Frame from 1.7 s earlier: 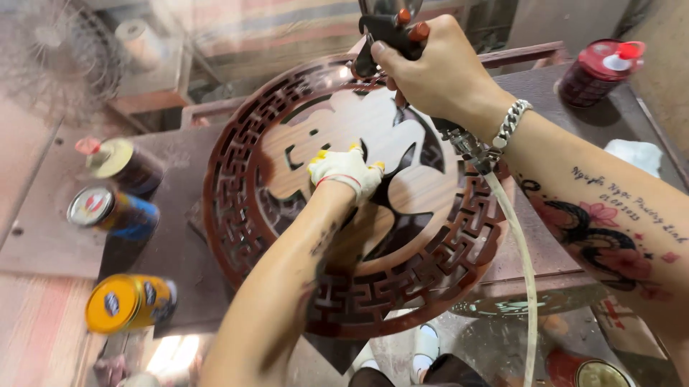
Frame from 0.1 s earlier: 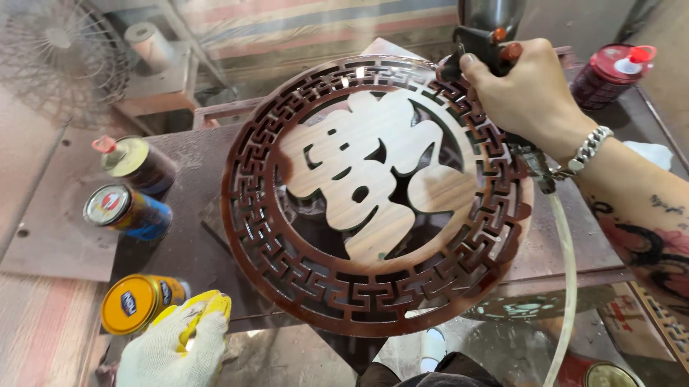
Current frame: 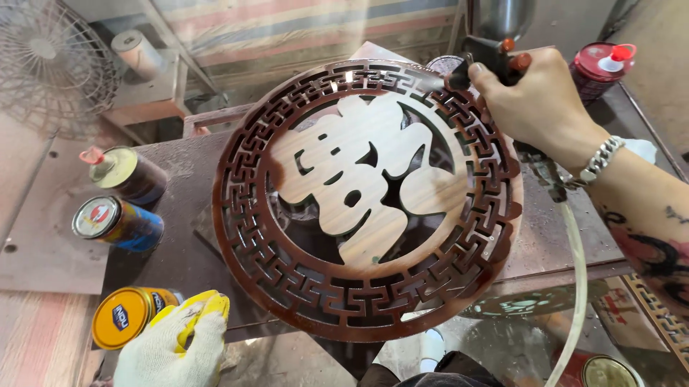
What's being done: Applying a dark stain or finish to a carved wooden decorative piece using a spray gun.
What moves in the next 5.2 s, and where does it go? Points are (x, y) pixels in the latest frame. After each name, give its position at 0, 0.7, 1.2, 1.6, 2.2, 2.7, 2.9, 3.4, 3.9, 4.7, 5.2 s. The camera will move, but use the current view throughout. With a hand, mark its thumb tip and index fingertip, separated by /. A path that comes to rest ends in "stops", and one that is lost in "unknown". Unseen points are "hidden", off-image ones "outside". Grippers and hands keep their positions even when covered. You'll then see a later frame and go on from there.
spray gun with metal cup and hose: (490, 56) (512, 73) (506, 63) (503, 59) (457, 50) (445, 50) (420, 47) (440, 39) (409, 33) (406, 29) (413, 28)
round carved wooden panel: (364, 191) (364, 191) (376, 189) (374, 191) (380, 189) (380, 189) (379, 188) (386, 186) (383, 177) (384, 172) (388, 172)
square turntable board: (353, 355) (353, 355) (360, 353) (373, 354) (305, 73) (275, 89) (268, 93) (241, 120) (217, 157) (204, 194) (201, 219)
round paint-stained cup: (446, 67) (446, 67) (466, 66) (453, 61) (393, 49) (360, 52) (355, 50) (322, 59) (287, 73) (258, 92) (245, 108)
dark-handled screwdriver: hidden hidden hidden hidden hidden hidden hidden hidden (232, 145) (220, 173) (217, 195)
left hand: (219, 327)/(216, 315) (244, 297)/(237, 284) (378, 223)/(399, 165) (382, 222)/(394, 165) (412, 210)/(398, 157) (419, 199)/(394, 153) (420, 195)/(391, 151) (429, 180)/(388, 144) (397, 196)/(379, 150) (408, 181)/(378, 147) (416, 173)/(381, 151)
right hand: (476, 71)/(483, 98) (500, 89)/(507, 117) (493, 77)/(493, 101) (489, 72)/(488, 96) (442, 64)/(449, 88) (433, 64)/(439, 88) (411, 60)/(418, 85) (424, 54)/(431, 73) (401, 47)/(411, 68) (396, 42)/(404, 62) (403, 41)/(411, 57)

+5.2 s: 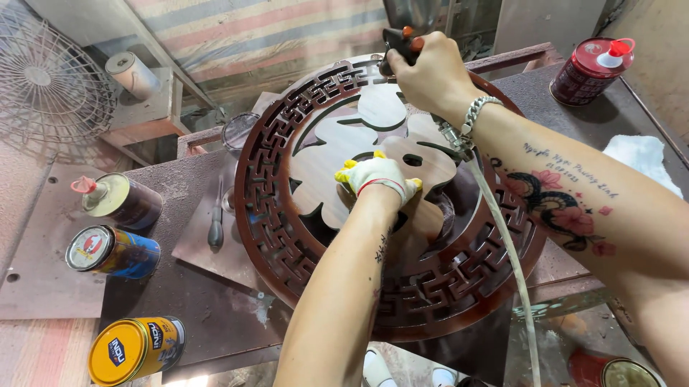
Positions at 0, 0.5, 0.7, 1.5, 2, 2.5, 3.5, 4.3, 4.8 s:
spray gun with metal cup and hose: (403, 44) (407, 42) (398, 48) (380, 48) (367, 45) (382, 37) (425, 32) (543, 59) outside
round carved wooden panel: (388, 185) (389, 183) (389, 184) (378, 183) (373, 180) (368, 180) (368, 176) (365, 172) (391, 174)
square turntable board: (201, 245) (210, 275) (223, 298) (233, 318) (228, 304) (204, 256) (212, 277) (223, 298) (402, 361)
round paint-stained cup: (241, 131) (232, 151) (230, 166) (216, 226) (215, 248) (225, 280) (244, 299) (253, 314) (282, 317)
dark-handled screwdriver: (216, 220) (220, 249) (225, 267) (240, 321) hidden hidden hidden hidden outside
left hand: (415, 184)/(378, 165) (423, 174)/(387, 169) (419, 171)/(390, 175) (405, 166)/(376, 174) (403, 205)/(398, 148) (404, 195)/(389, 145) (408, 183)/(384, 137) (410, 178)/(380, 138) (378, 190)/(355, 154)
right hand: (394, 57)/(402, 72) (399, 54)/(407, 71) (388, 62)/(395, 78) (370, 64)/(375, 82) (360, 60)/(369, 78) (372, 49)/(381, 72) (414, 41)/(420, 63) (524, 74)/(513, 85) outside

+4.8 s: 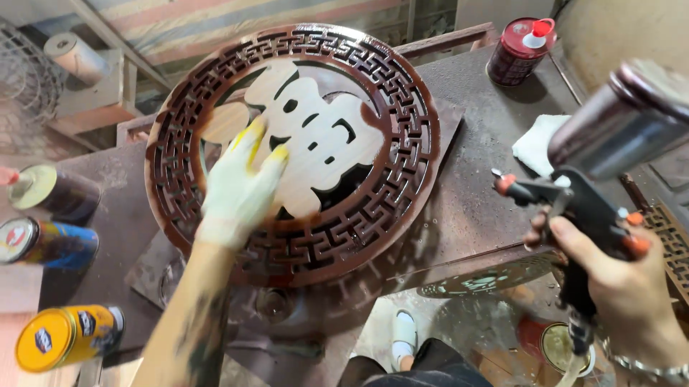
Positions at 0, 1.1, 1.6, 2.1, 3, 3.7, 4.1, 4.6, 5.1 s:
spray gun with metal cup and hose: (587, 204) (518, 253) (498, 262) (492, 269) (496, 297) (514, 297) (514, 302) (516, 286) (506, 276)
round carved wooden panel: (294, 145) (311, 157) (310, 159) (305, 155) (311, 162) (324, 163) (324, 167) stops
square turntable board: (307, 317) (318, 340) (320, 342) (300, 332) (288, 330) (287, 323) (287, 329) (284, 338) (284, 337)
round paint-stained cup: (183, 284) (200, 303) (198, 303) (181, 287) (172, 271) (182, 248) (179, 255) (172, 254) (167, 252)
dark-handled screwdriver: (285, 347) (303, 371) (301, 371) (276, 366) (255, 362) (249, 347) (246, 352) (236, 351) (233, 353)
small blue metal can: (273, 304) (294, 319) (293, 318) (272, 311) (254, 310) (255, 297) (253, 301) (244, 304) (239, 305)
left hand: (277, 159)/(260, 127) outside outside outside outside (216, 382)/(220, 375) (215, 386)/(219, 381) outside/(212, 386) outside
right hand: (560, 229)/(548, 210) (516, 281)/(505, 275) (483, 283)/(477, 289) (479, 294)/(480, 300) (486, 330)/(484, 336) (498, 322)/(506, 331) (508, 324)/(513, 339) (508, 312)/(508, 325) (500, 304)/(505, 326)

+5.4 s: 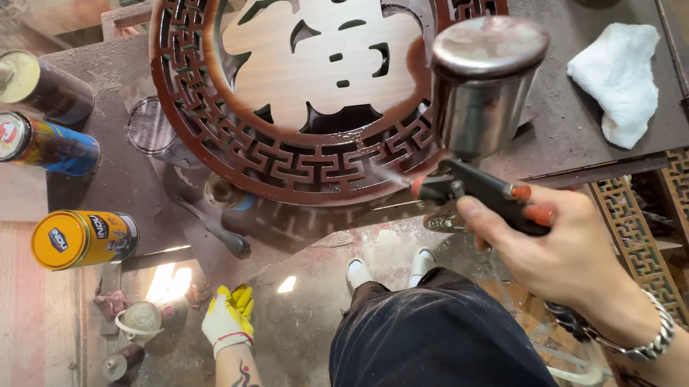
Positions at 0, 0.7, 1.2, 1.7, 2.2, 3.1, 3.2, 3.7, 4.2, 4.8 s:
spray gun with metal cup and hose: (481, 188) (492, 179) (520, 155) (473, 202) (478, 206) (490, 192) (477, 191) (430, 220) (465, 209) (522, 181)
round carved wooden panel: (325, 61) (330, 62) (322, 64) (327, 65) (328, 66) (333, 71) (331, 72) (350, 78) (341, 76) (340, 76)
square turntable board: (269, 226) (261, 223) (245, 222) (241, 218) (242, 218) (214, 204) (205, 200) (193, 183) stops
round paint-stained cup: (153, 125) (150, 108) (141, 95) (142, 82) (145, 86) (147, 50) (144, 44) hidden hidden (156, 30)
dark-handled screwdriver: (221, 233) (210, 219) (194, 210) (187, 199) (190, 203) (172, 170) (168, 166) (165, 139) stops
small blue metal can: (226, 191) (215, 181) (200, 173) (197, 165) (198, 167) (178, 139) (173, 134) (173, 113) stops
left hand: (222, 292)/(224, 289) (203, 278)/(203, 274) (182, 269)/(186, 266) (217, 253)/(224, 245) (218, 255)/(224, 250) (218, 249)/(225, 245) (245, 263)/(254, 259) (413, 274)/(418, 258) (438, 256)/(449, 255) (441, 249)/(442, 250)
right hand: (472, 216)/(478, 236) (479, 205)/(481, 217) (500, 184)/(505, 196) (463, 235)/(464, 244) (469, 238)/(471, 250) (484, 222)/(490, 239) (468, 219)/(475, 241) (426, 247)/(419, 244) (459, 242)/(457, 243) (500, 208)/(503, 225)

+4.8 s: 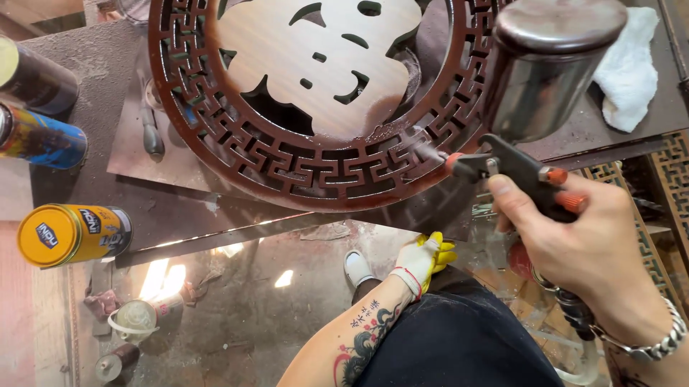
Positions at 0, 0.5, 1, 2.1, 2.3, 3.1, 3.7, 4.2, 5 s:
spray gun with metal cup and hose: (519, 167) (518, 181) (518, 193) (494, 186) (493, 180) (496, 185) (519, 184) (519, 177) (492, 167)
square turntable board: (183, 167) (184, 169) (188, 168) (389, 219) (386, 220) (377, 221) (373, 225) (364, 230) (348, 236)
dark-handled screwdriver: (150, 127) (150, 128) (152, 125) (141, 98) (139, 89) (130, 85) (129, 89) (127, 76) (121, 68)
left hand: (435, 236)/(435, 237) (442, 230)/(446, 233) (441, 226)/(447, 230) (399, 247)/(408, 249) (387, 250)/(397, 253) (365, 252)/(375, 253) (346, 251)/(353, 240) (331, 255)/(336, 245) (334, 266)/(340, 257)
right hand: (497, 194)/(499, 211) (500, 215)/(502, 213) (500, 224)/(497, 224) (481, 217)/(481, 225) (477, 211)/(481, 224) (481, 216)/(485, 232) (507, 213)/(505, 228) (503, 209)/(504, 228) (474, 197)/(480, 214)

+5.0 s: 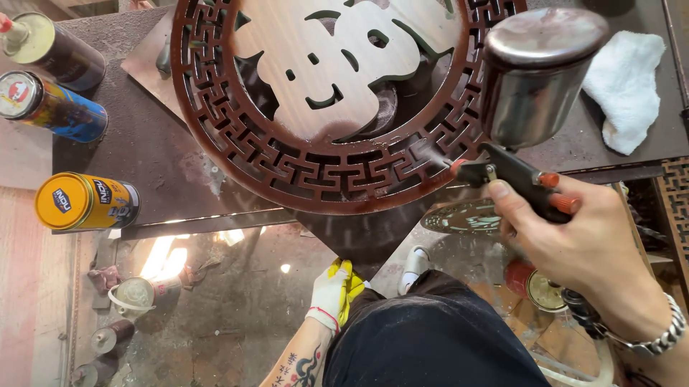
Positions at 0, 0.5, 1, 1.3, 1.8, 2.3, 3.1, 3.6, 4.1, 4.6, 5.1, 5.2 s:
spray gun with metal cup and hose: (515, 172) (528, 170) (534, 196) (536, 196) (524, 183) (490, 177) (500, 175) (532, 162) (513, 197) (506, 217) (499, 218) (522, 202)
round carved wooden panel: (347, 67) (350, 67) (348, 71) (342, 71) (340, 70) (333, 72) (339, 69) (339, 72) (338, 73) stops
square turntable board: (361, 236) (353, 237) (342, 239) (331, 240) (324, 239) (317, 242) (312, 239) (298, 237) (293, 235) stops
left hand: (345, 265)/(351, 257) (334, 264)/(340, 258) (316, 265)/(324, 260) (316, 276)/(319, 269) (302, 275)/(302, 268) (307, 275)/(284, 257) (309, 281)/(301, 251) (286, 276)/(280, 248) stops
right hand: (495, 200)/(500, 218) (508, 197)/(506, 208) (517, 227)/(517, 236) (520, 223)/(517, 229) (512, 214)/(513, 225) (480, 206)/(487, 221) (486, 200)/(493, 219) (509, 189)/(511, 210) (506, 224)/(508, 241) (499, 248)/(500, 265) (492, 248)/(497, 268) (511, 235)/(512, 251)

